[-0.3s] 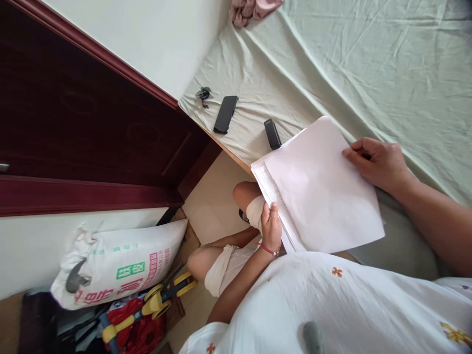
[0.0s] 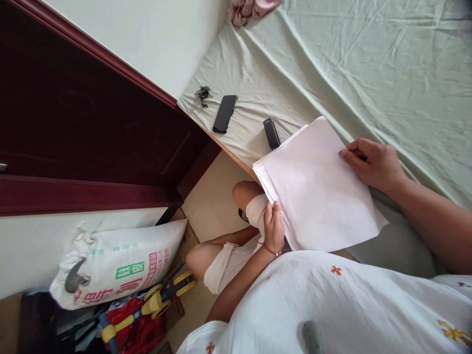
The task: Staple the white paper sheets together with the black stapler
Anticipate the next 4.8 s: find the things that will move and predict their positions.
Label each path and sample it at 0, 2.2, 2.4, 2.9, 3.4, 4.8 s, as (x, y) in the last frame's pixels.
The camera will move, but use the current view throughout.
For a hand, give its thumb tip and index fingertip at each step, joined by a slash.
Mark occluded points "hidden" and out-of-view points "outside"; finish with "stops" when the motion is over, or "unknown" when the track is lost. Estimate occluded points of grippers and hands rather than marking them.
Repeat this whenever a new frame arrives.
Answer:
stack of white paper sheets: (321, 189) (275, 148) (292, 155) (312, 155) (327, 159) (309, 162)
left hand: (280, 197)/(283, 201) (292, 185)/(289, 183) (263, 190)/(249, 174) (252, 184)/(245, 171) (265, 189)/(260, 179) unknown
right hand: (343, 154)/(347, 157) (336, 174)/(328, 160) (340, 165)/(344, 157) (362, 169)/(375, 165) (352, 175)/(351, 159) (350, 156)/(344, 158)

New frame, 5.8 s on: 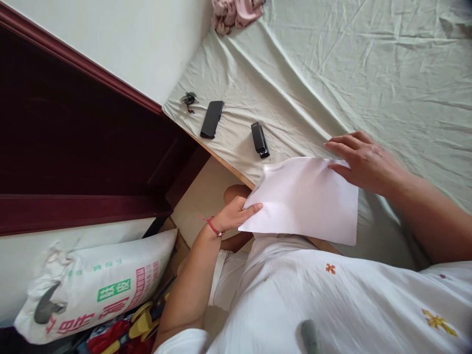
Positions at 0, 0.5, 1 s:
stack of white paper sheets: (306, 198) (308, 195) (316, 189)
left hand: (267, 207)/(255, 216) (266, 192)/(260, 198) (259, 168)/(255, 172)
right hand: (326, 165)/(320, 152) (319, 171)/(344, 176) unknown

